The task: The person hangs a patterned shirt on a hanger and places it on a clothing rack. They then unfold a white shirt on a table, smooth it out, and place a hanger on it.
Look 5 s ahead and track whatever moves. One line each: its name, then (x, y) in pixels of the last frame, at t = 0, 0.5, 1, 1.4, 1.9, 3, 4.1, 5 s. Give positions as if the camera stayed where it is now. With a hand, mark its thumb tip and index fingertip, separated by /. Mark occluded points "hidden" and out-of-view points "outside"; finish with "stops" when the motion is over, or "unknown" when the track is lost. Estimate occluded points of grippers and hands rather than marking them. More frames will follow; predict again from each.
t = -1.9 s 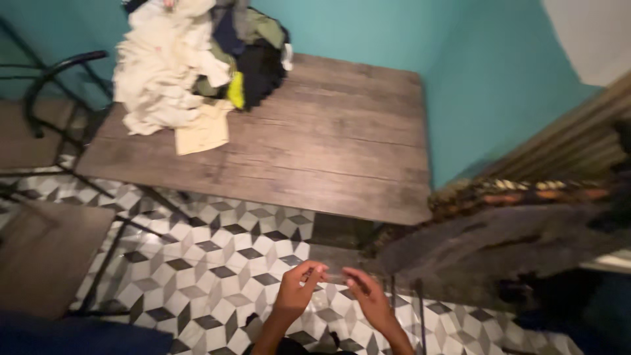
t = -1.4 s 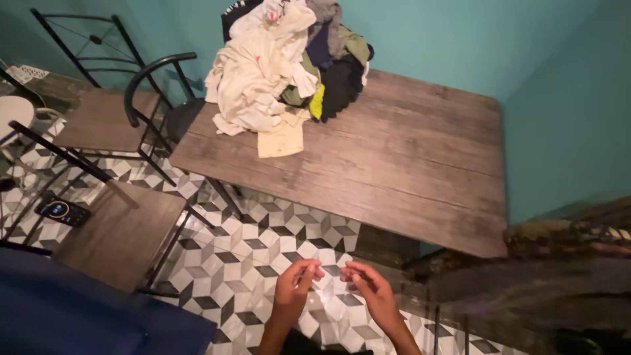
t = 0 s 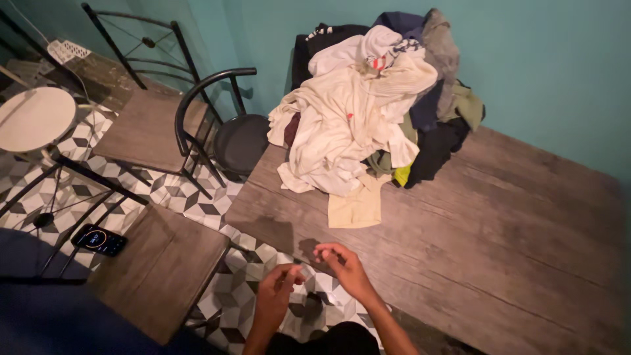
white ribbed collared shirt: (314, 177) (314, 177) (314, 177) (330, 182) (315, 184) (306, 163) (307, 188) (302, 206)
cream garment: (350, 113) (350, 113) (350, 113) (350, 113) (379, 120) (401, 137) (446, 41) (369, 22)
left hand: (292, 273)/(298, 270) (295, 216)/(301, 217) (313, 148)/(305, 136) (325, 141)/(319, 130) (311, 150)/(310, 147) (350, 113)/(340, 74) (306, 183)/(298, 191) (285, 191)/(281, 202)
right hand: (325, 254)/(317, 250) (328, 221)/(322, 220) (320, 203)/(317, 201) (331, 212)/(330, 210) (325, 113)/(337, 85) (471, 194)/(469, 185) (478, 4)/outside (359, 124)/(361, 115)

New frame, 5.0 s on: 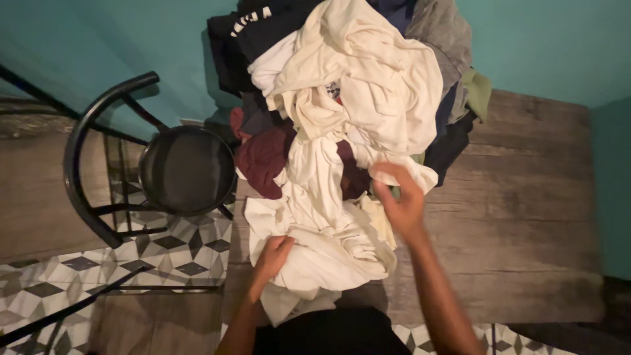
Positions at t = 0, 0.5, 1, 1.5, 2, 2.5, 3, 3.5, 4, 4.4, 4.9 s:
white ribbed collared shirt: (320, 258) (320, 259) (331, 244) (343, 240) (386, 222) (425, 190) (376, 203) (353, 228) (361, 225) (394, 195) (420, 216)
left hand: (293, 240)/(291, 251) (283, 227)/(287, 231) (289, 237)/(290, 218) (308, 227)/(304, 183) (280, 188)/(285, 142) (235, 87)/(229, 82) (197, 110)/(209, 115) (244, 170)/(241, 158) (252, 134)/(245, 126) (262, 98)/(249, 88) (290, 145)/(286, 120)
right hand: (378, 182)/(377, 170) (374, 263)/(383, 239) (412, 235)/(411, 229) (392, 253)/(393, 232) (511, 204)/(509, 196) outside (509, 231)/(497, 224) (470, 221)/(468, 222) (459, 252)/(452, 239) (560, 208)/(548, 187) (590, 231)/(576, 210)

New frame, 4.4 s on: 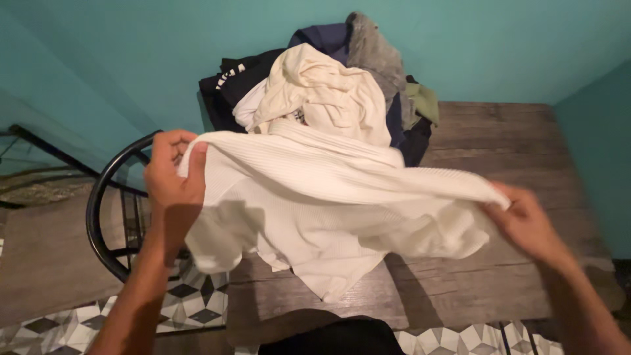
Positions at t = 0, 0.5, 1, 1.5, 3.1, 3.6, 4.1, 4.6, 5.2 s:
white ribbed collared shirt: (325, 202) (349, 213) (436, 242) outside outside (493, 204) (454, 208) (460, 208) (468, 219)
left hand: (211, 148)/(201, 141) (239, 179)/(234, 161) (318, 156)/(319, 150) (414, 264)/(396, 252) (543, 68)/(525, 69) (402, 262)/(398, 255) (421, 291)/(414, 274) (437, 297)/(428, 285) (441, 320)/(440, 305)
right hand: (480, 194)/(467, 180) (511, 209)/(497, 195) (623, 294)/(602, 294) outside outside (602, 261)/(597, 248) (508, 291)/(512, 268) (502, 290)/(506, 277) (515, 315)/(517, 302)

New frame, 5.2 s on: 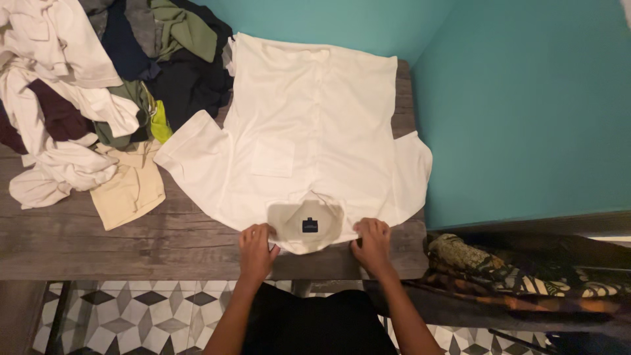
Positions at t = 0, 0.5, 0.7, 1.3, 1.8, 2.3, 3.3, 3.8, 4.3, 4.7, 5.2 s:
white ribbed collared shirt: (311, 146) (311, 155) (311, 155) (305, 172) (315, 164) (300, 151) (291, 151) (293, 151) (294, 148) (295, 149) (305, 148)
left hand: (277, 246)/(274, 231) (274, 258)/(279, 242) (276, 237)/(265, 215) (279, 262)/(256, 239) (257, 247)/(234, 231) (200, 210)/(179, 196) (209, 183)/(190, 163) (215, 182)/(196, 162) (210, 198)/(197, 180) (200, 198)/(183, 182) (273, 215)/(263, 192)
right hand: (355, 239)/(355, 227) (358, 251)/(354, 248) (358, 229)/(362, 213) (345, 228)/(354, 209) (244, 226)/(240, 196) (236, 219)/(232, 192) (227, 213)/(224, 186) (226, 213)/(224, 185) (228, 212)/(225, 186) (228, 208)/(228, 181) (340, 202)/(346, 185)

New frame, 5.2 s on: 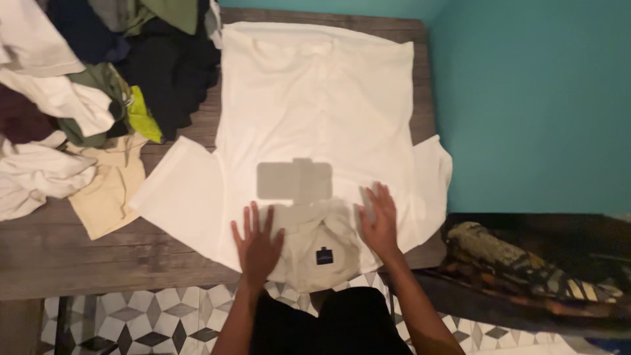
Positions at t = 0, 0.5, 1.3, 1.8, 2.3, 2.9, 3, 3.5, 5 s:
white ribbed collared shirt: (314, 153) (317, 148) (323, 145) (327, 146) (316, 140) (317, 152) (315, 147) (307, 132) (283, 97)
left hand: (284, 230)/(270, 206) (320, 206)/(306, 183) (323, 206)/(310, 180) (321, 217)/(307, 188) (320, 240)/(304, 214) (288, 222)/(270, 200) (288, 221)/(269, 199) (261, 170)/(253, 157) (229, 24)/(223, 12)
right hand: (357, 209)/(363, 190) (410, 187)/(421, 168) (433, 149)/(441, 136) (388, 200)/(399, 180) (337, 246)/(337, 218) (356, 209)/(363, 182) (356, 205)/(364, 179) (359, 170)/(362, 156) (316, 19)/(319, 3)

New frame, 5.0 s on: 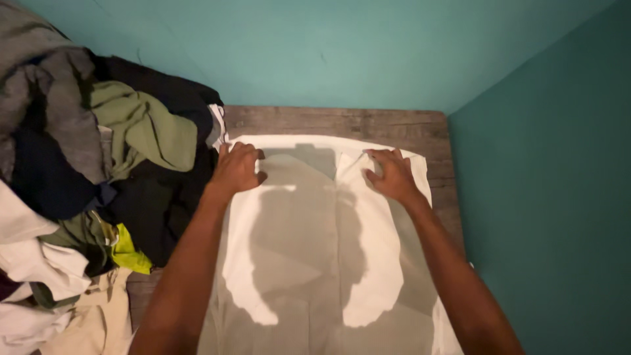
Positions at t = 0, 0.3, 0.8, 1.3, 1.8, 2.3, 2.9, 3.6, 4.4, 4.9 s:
white ribbed collared shirt: (325, 261) (318, 258) (316, 255) (318, 255) (308, 253) stops
left hand: (265, 172)/(259, 157) (296, 165)/(279, 154) (285, 150)/(284, 145) (297, 149)/(283, 139) (216, 139)/(218, 131) (290, 191)/(284, 164) (298, 195)/(286, 164) (298, 194)/(286, 166) (312, 144)/(310, 135) (321, 199)/(316, 167)
right hand: (363, 171)/(367, 152) (338, 163)/(348, 148) (330, 151)/(331, 144) (326, 148)/(332, 137) (386, 157)/(387, 141) (388, 158)/(397, 140) (396, 145)/(402, 134) (324, 139)/(322, 133) (323, 182)/(331, 150) (372, 172)/(379, 146)

